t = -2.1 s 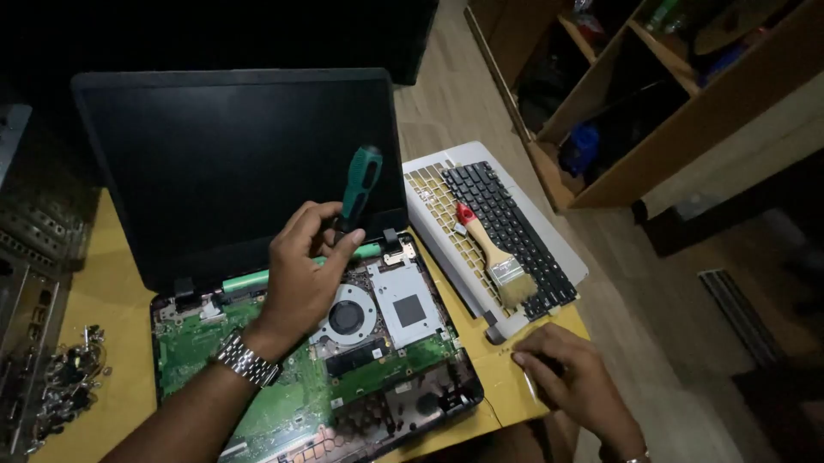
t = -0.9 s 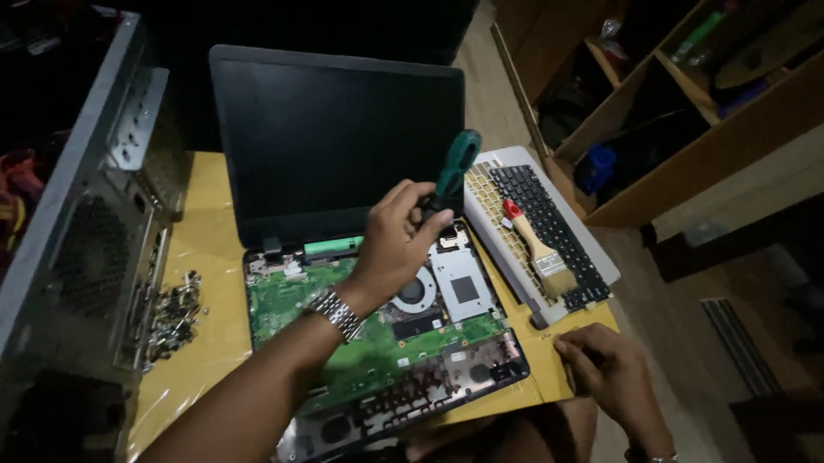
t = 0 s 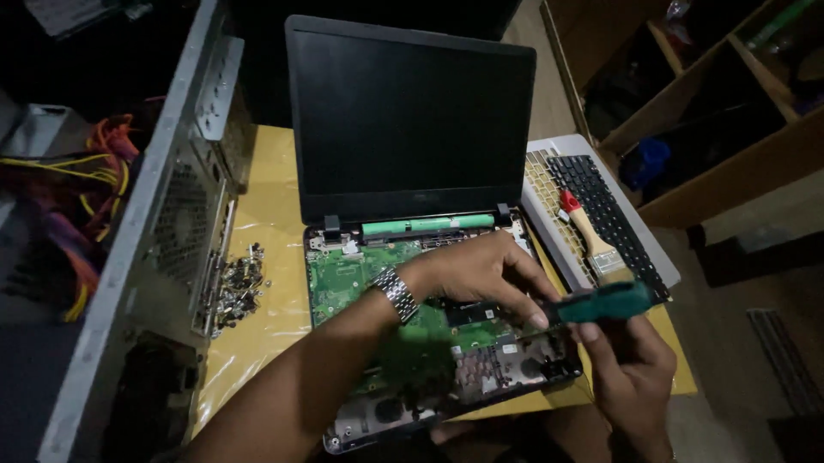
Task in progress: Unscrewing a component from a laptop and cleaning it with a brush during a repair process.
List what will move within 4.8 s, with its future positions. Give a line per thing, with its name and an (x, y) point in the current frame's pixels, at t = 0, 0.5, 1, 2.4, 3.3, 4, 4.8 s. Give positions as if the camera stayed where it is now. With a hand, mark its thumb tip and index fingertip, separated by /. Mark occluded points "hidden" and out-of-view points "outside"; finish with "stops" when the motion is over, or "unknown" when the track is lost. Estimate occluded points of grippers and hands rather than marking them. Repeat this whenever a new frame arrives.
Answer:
green-handled screwdriver: (590, 306) (729, 330) (618, 362) (598, 362) (472, 365) (496, 373) hidden
wooden paintbrush with red tip: (595, 240) (595, 240) (595, 240) (595, 240) (595, 240) (591, 237) (605, 213)
metal drive bracket with black square pad: (519, 278) (519, 278) (519, 278) (534, 275) (485, 180) (489, 179) (521, 222)
left hand: (538, 320)/(556, 307) (520, 238)/(523, 230) (531, 314)/(503, 266) (545, 308)/(542, 244) (471, 170)/(505, 167) (483, 166)/(509, 153) (546, 254)/(535, 172)
right hand: (583, 324)/(584, 297) (734, 345)/(726, 335) (595, 374)/(603, 357) (577, 375)/(588, 350) (458, 396)/(456, 343) (588, 259)/(601, 250) (574, 214)/(565, 188)

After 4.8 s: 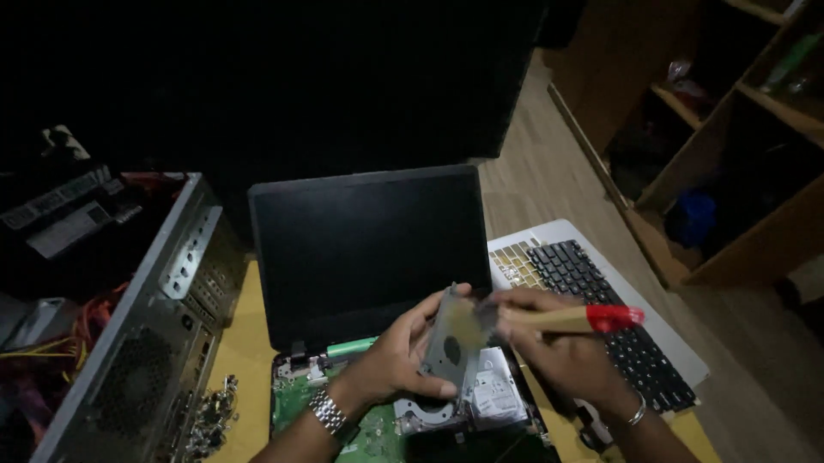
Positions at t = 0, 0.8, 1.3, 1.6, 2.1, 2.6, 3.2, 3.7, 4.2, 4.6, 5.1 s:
wooden paintbrush with red tip: (551, 320) (547, 344) (545, 332) (542, 328) (558, 321) (547, 343) (550, 348) (533, 360) (523, 351) (551, 377) (553, 382)
metal drive bracket with black square pad: (451, 342) (461, 354) (454, 339) (456, 338) (459, 341) (456, 343) (465, 356) (459, 352) stops
left hand: (452, 386)/(464, 289) (452, 399)/(481, 308) (456, 389)/(469, 287) (455, 390)/(469, 287) (465, 396)/(475, 289) (461, 404)/(471, 297) (466, 409)/(474, 306) (469, 410)/(484, 308) (460, 408)/(475, 301) (461, 413)/(481, 306) (459, 409)/(475, 301)
right hand: (506, 329)/(494, 303) (491, 327)/(485, 315) (497, 319)/(490, 311) (492, 326)/(491, 313) (503, 317)/(501, 302) (487, 342)/(477, 350) (490, 336)/(480, 320) (484, 345)/(478, 328) (481, 347)/(479, 330) (477, 401)/(466, 388) (475, 381)/(487, 385)

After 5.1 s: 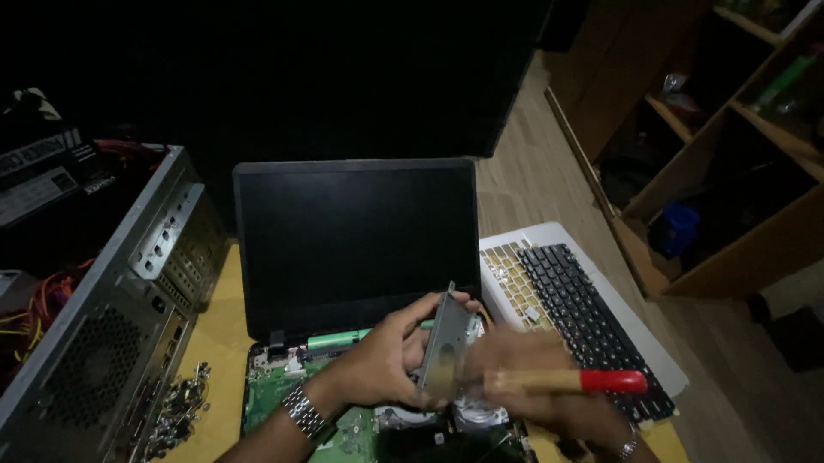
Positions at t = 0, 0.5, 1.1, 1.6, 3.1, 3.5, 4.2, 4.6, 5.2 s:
wooden paintbrush with red tip: (538, 382) (532, 379) (577, 336) (542, 327) (562, 331) (543, 388) (550, 336) (548, 362) (556, 346)
metal drive bracket with black square pad: (444, 345) (442, 337) (450, 327) (462, 306) (454, 351) (453, 351) (450, 355) (450, 360) (448, 340)
left hand: (445, 407)/(466, 296) (438, 400)/(459, 289) (459, 391)/(459, 278) (451, 382)/(428, 253) (453, 412)/(475, 309) (456, 415)/(472, 310) (463, 414)/(483, 310) (448, 429)/(469, 314) (447, 399)/(454, 287)
right hand: (460, 377)/(471, 382) (487, 387)/(475, 384) (517, 329)/(510, 325) (496, 321)/(502, 316) (487, 325)/(489, 322) (495, 382)/(481, 370) (479, 319)/(483, 316) (472, 385)/(464, 359) (482, 334)/(479, 325)

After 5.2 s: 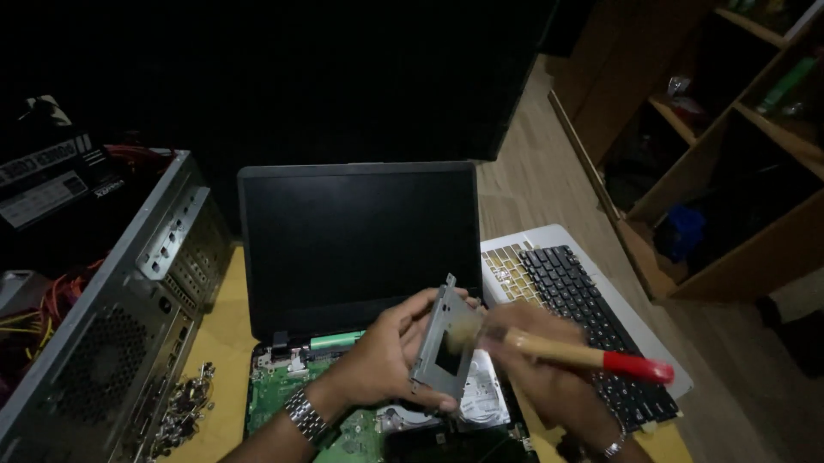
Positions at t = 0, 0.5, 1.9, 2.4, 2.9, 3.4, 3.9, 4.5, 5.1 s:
wooden paintbrush with red tip: (556, 351) (559, 361) (554, 373) (549, 369) (555, 367) (548, 394) (546, 362) (552, 383) (552, 385)
metal drive bracket with black square pad: (448, 345) (429, 319) (444, 347) (445, 352) (446, 359) (448, 363) (443, 353) (429, 333) (437, 345)
left hand: (447, 403)/(454, 292) (443, 374)/(441, 273) (451, 410)/(465, 299) (448, 419)/(467, 312) (458, 422)/(468, 313) (460, 429)/(472, 319) (448, 412)/(462, 301) (441, 383)/(445, 282) (443, 405)/(456, 295)
right hand: (482, 340)/(479, 331) (478, 361)/(475, 350) (478, 370)/(470, 366) (489, 374)/(470, 373) (493, 380)/(485, 362) (579, 402)/(573, 411) (487, 359)/(486, 350) (470, 377)/(470, 371) (477, 390)/(472, 375)

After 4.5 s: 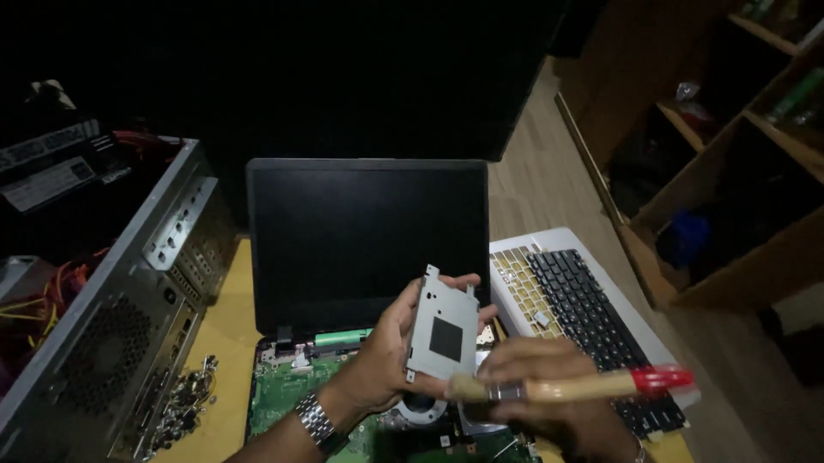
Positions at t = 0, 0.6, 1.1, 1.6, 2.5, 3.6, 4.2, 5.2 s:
wooden paintbrush with red tip: (569, 387) (569, 390) (576, 367) (570, 390) (561, 426) (574, 357) (571, 387) (562, 343)
metal drive bracket with black square pad: (444, 332) (452, 345) (455, 353) (456, 348) (464, 355) (452, 341) (449, 332) (459, 352)
left hand: (457, 384)/(461, 280) (459, 407)/(471, 293) (459, 411)/(474, 299) (458, 415)/(477, 302) (468, 431)/(492, 318) (458, 401)/(472, 289) (429, 337)/(479, 318) (458, 395)/(480, 299)
right hand: (483, 378)/(484, 372) (491, 392)/(486, 376) (496, 349)/(497, 339) (493, 373)/(494, 370) (502, 321)/(504, 312) (480, 342)/(477, 335) (509, 339)/(499, 306) (491, 343)/(476, 350)

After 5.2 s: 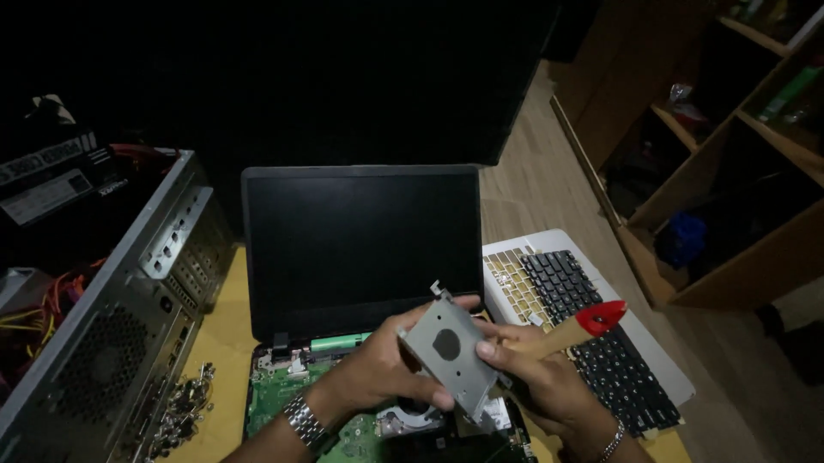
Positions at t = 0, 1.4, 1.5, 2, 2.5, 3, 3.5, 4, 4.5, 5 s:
wooden paintbrush with red tip: (554, 342) (526, 410) (525, 408) (530, 404) (542, 357) (534, 369) (523, 367) (534, 386) (545, 391) (532, 368)
metal drive bracket with black square pad: (452, 352) (450, 345) (450, 353) (450, 360) (445, 352) (447, 355) (441, 346) (446, 365) (453, 378) (440, 357)
left hand: (449, 392)/(471, 300) (474, 390)/(460, 314) (474, 391)/(462, 314) (471, 388)/(467, 313) (458, 372)/(464, 305) (452, 368)/(461, 310) (463, 375)/(455, 302) (477, 401)/(476, 324) (474, 419)/(486, 353) (463, 409)/(464, 336)
right hand: (483, 343)/(470, 350) (456, 381)/(455, 363) (457, 380)/(458, 357) (466, 363)/(472, 351) (476, 336)/(479, 334) (468, 364)/(465, 358) (474, 330)/(473, 319) (463, 363)/(463, 354) (491, 376)/(467, 364) (477, 372)/(479, 371)

